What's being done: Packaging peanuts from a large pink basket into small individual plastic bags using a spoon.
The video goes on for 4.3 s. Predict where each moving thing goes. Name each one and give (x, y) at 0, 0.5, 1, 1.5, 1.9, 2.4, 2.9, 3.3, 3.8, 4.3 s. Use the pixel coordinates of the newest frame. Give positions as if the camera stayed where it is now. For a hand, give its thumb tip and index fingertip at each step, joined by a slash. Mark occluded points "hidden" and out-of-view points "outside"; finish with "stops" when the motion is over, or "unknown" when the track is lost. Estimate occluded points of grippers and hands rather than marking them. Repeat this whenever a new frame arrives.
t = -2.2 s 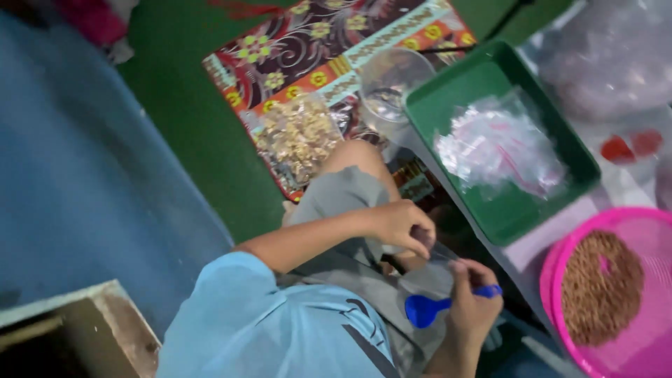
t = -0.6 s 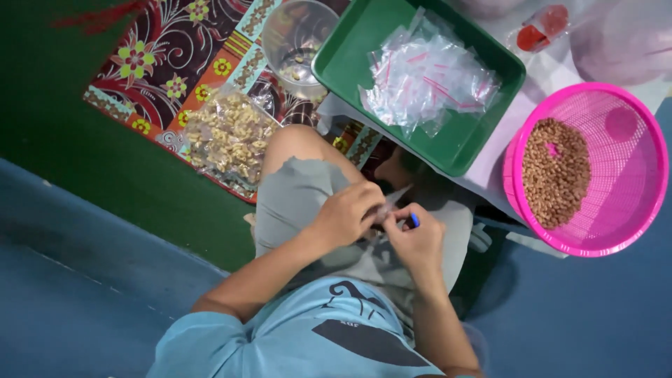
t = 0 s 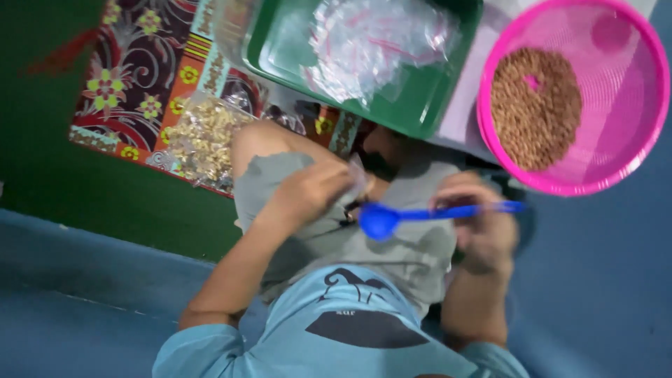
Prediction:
blue plastic spoon: (425, 215) (533, 116) (524, 127) (542, 124) (519, 113) (539, 115) (447, 101) (391, 103) (448, 211) (408, 201)
small clear zip bag: (355, 178) (346, 164) (350, 161) (355, 118) (356, 128) (353, 128) (361, 88) (354, 85) (374, 151) (371, 188)
left hand: (349, 184)/(350, 178) (334, 176)/(337, 169) (335, 177)/(339, 170) (342, 136)/(344, 125) (346, 146)/(349, 135) (343, 144)/(346, 134) (352, 96)/(354, 78) (351, 96)/(341, 69) (367, 157)/(353, 152) (368, 191)/(378, 174)
right hand: (487, 195)/(443, 194) (552, 149)/(552, 132) (559, 159)/(545, 144) (592, 167)/(575, 147) (548, 142)/(542, 130) (581, 153)/(571, 137) (499, 162)/(491, 139) (405, 175)/(410, 159) (456, 199)/(446, 189) (376, 196)/(376, 190)

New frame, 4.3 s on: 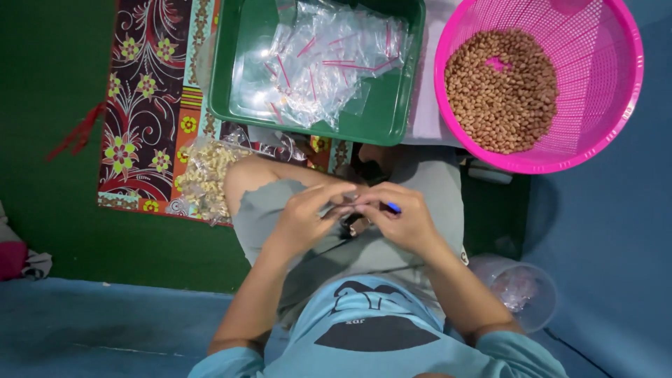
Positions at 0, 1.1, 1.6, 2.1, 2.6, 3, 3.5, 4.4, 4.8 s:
blue plastic spoon: (392, 208) (391, 209) (385, 212) (383, 212) (610, 143) (465, 140) (445, 199) (445, 222) (435, 229)
small clear zip bag: hidden hidden hidden hidden hidden hidden hidden (314, 83) (348, 183)
left hand: (349, 205)/(354, 188) (344, 203)/(341, 201) (343, 207)/(340, 205) (340, 210)/(340, 211) (342, 190)/(343, 185) (349, 197)/(348, 193) (353, 198)/(349, 196) (314, 91)/(312, 91) (337, 171)/(335, 170)
right hand: (360, 208)/(358, 202) (356, 204)/(357, 200) (351, 204)/(351, 202) (353, 210)/(357, 210) outside (507, 49)/(556, 2) (414, 190)/(418, 185) (387, 198)/(394, 193) (374, 229)/(389, 172)

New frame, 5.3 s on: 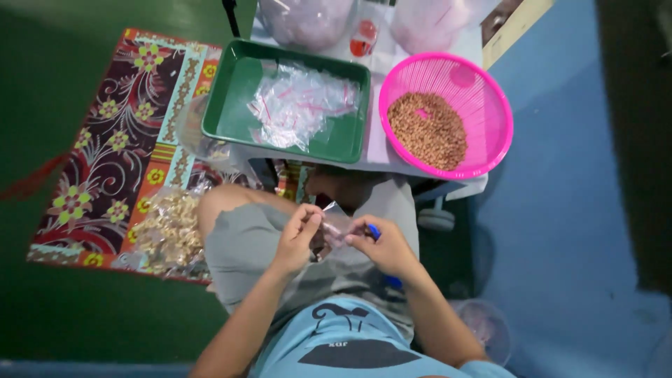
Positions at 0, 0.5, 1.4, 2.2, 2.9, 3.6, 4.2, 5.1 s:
blue plastic spoon: (380, 247) (393, 236) (422, 212) (429, 204) (396, 223) (368, 217) (374, 227) (365, 215)
small clear zip bag: (333, 228) (350, 205) (379, 178) (411, 169) (373, 198) (335, 218) (339, 208) (323, 212)
left hand: (318, 215)/(327, 218) (347, 187)/(341, 179) (375, 208)/(357, 205) (257, 223)/(247, 219) (356, 277)/(354, 262) (312, 235)/(306, 202) (324, 214)/(320, 202) (314, 217)/(311, 213)
right hand: (344, 241)/(346, 232) (361, 215)/(362, 206) (396, 181)/(393, 173) (436, 183)/(434, 170) (395, 209)/(395, 195) (342, 226)/(341, 221) (356, 213)/(360, 211) (334, 216)/(339, 210)

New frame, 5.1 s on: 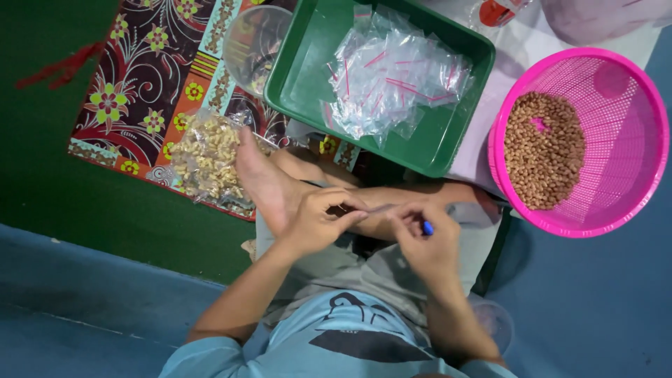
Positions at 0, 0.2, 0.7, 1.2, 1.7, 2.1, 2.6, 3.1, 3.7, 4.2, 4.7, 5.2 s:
blue plastic spoon: (426, 228) (415, 229) (405, 225) (412, 229) (552, 260) (571, 191) (534, 185) (593, 219) (590, 202) (511, 161) (495, 158) (496, 161)
small clear zip bag: (379, 211) (381, 212) (373, 214) (381, 231) (380, 175) (407, 170) (461, 130) (464, 127) (467, 124) (453, 127) (450, 129) (446, 131)
left hand: (367, 216)/(365, 212) (374, 225)/(370, 216) (371, 205)/(364, 211) (369, 229)/(375, 222) (361, 193)/(366, 181) (394, 179)/(400, 170) (442, 130)/(451, 121) unknown
right hand: (389, 217)/(397, 213) (368, 225)/(380, 216) (382, 221)/(387, 219) (385, 233)/(395, 232) outside/(634, 267) (581, 203)/(583, 187) (552, 207)/(549, 196) (616, 236)/(604, 219) (628, 241)/(614, 224) (540, 211)/(538, 193) (512, 206)/(512, 193) (520, 210)/(517, 196)

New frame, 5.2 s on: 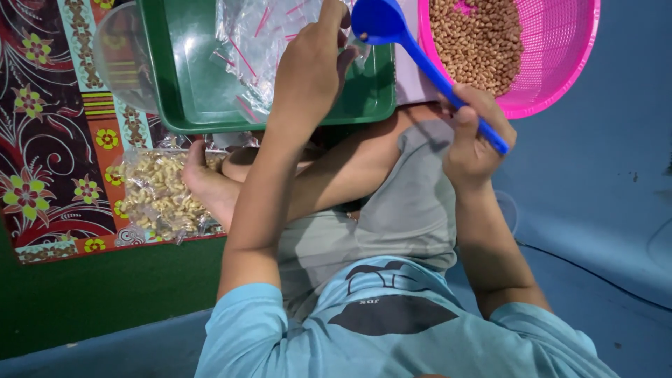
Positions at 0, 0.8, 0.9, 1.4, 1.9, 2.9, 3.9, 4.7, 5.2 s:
blue plastic spoon: (422, 61) (561, 141) (479, 184) (373, 191) (371, 189) outside (411, 168) (392, 163) (405, 162)
small clear zip bag: (355, 50) (346, 62) (344, 101) (324, 190) (321, 188) hidden hidden hidden hidden
small clear zip bag: hidden hidden hidden hidden hidden hidden hidden (333, 183) (335, 167)
left hand: (351, 57)/(345, 16) (334, 73)/(324, 66) (354, 135)/(339, 110) (320, 195)/(323, 186) (315, 188)/(316, 189) (311, 171)/(310, 169) outside (320, 187)/(312, 180) (311, 178)/(308, 171)
right hand: (467, 107)/(461, 89) (589, 238)/(573, 188) (475, 186)/(468, 177) (330, 190)/(331, 180) (327, 184)/(328, 181) outside (346, 147)/(361, 152) (349, 196)/(351, 127) (352, 161)/(370, 155)

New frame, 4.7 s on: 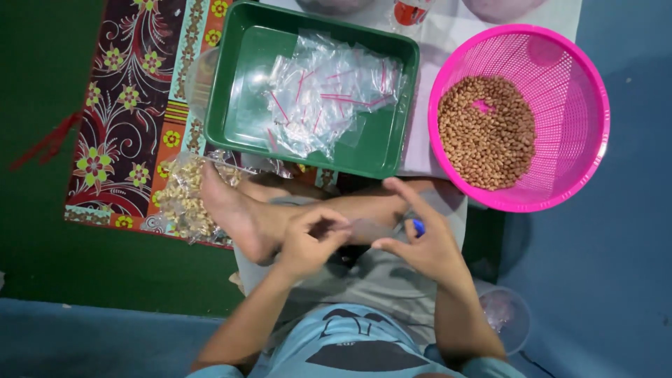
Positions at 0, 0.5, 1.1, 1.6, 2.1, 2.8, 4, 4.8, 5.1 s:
blue plastic spoon: (417, 227) (428, 228) (396, 235) (411, 238) (511, 184) (482, 147) (380, 147) (396, 233) (421, 225)
small clear zip bag: (362, 230) (368, 216) (351, 231) (352, 235) (325, 204) (327, 203) (345, 126) (353, 228) (359, 214)
left hand: (350, 230)/(345, 223) (346, 219)/(345, 213) (350, 231)/(344, 232) (347, 244)/(340, 237) (315, 218)/(316, 208) (312, 214)/(315, 206) (343, 132)/(332, 118) (357, 218)/(367, 210) (343, 209)/(340, 197)
right hand: (373, 244)/(390, 188) (384, 215)/(400, 214) (357, 230)/(364, 226) (360, 231)/(367, 231) (608, 226)/(553, 197) (505, 169)/(500, 156) (398, 201)/(399, 183) (363, 233)/(363, 216) (387, 219)/(393, 214)

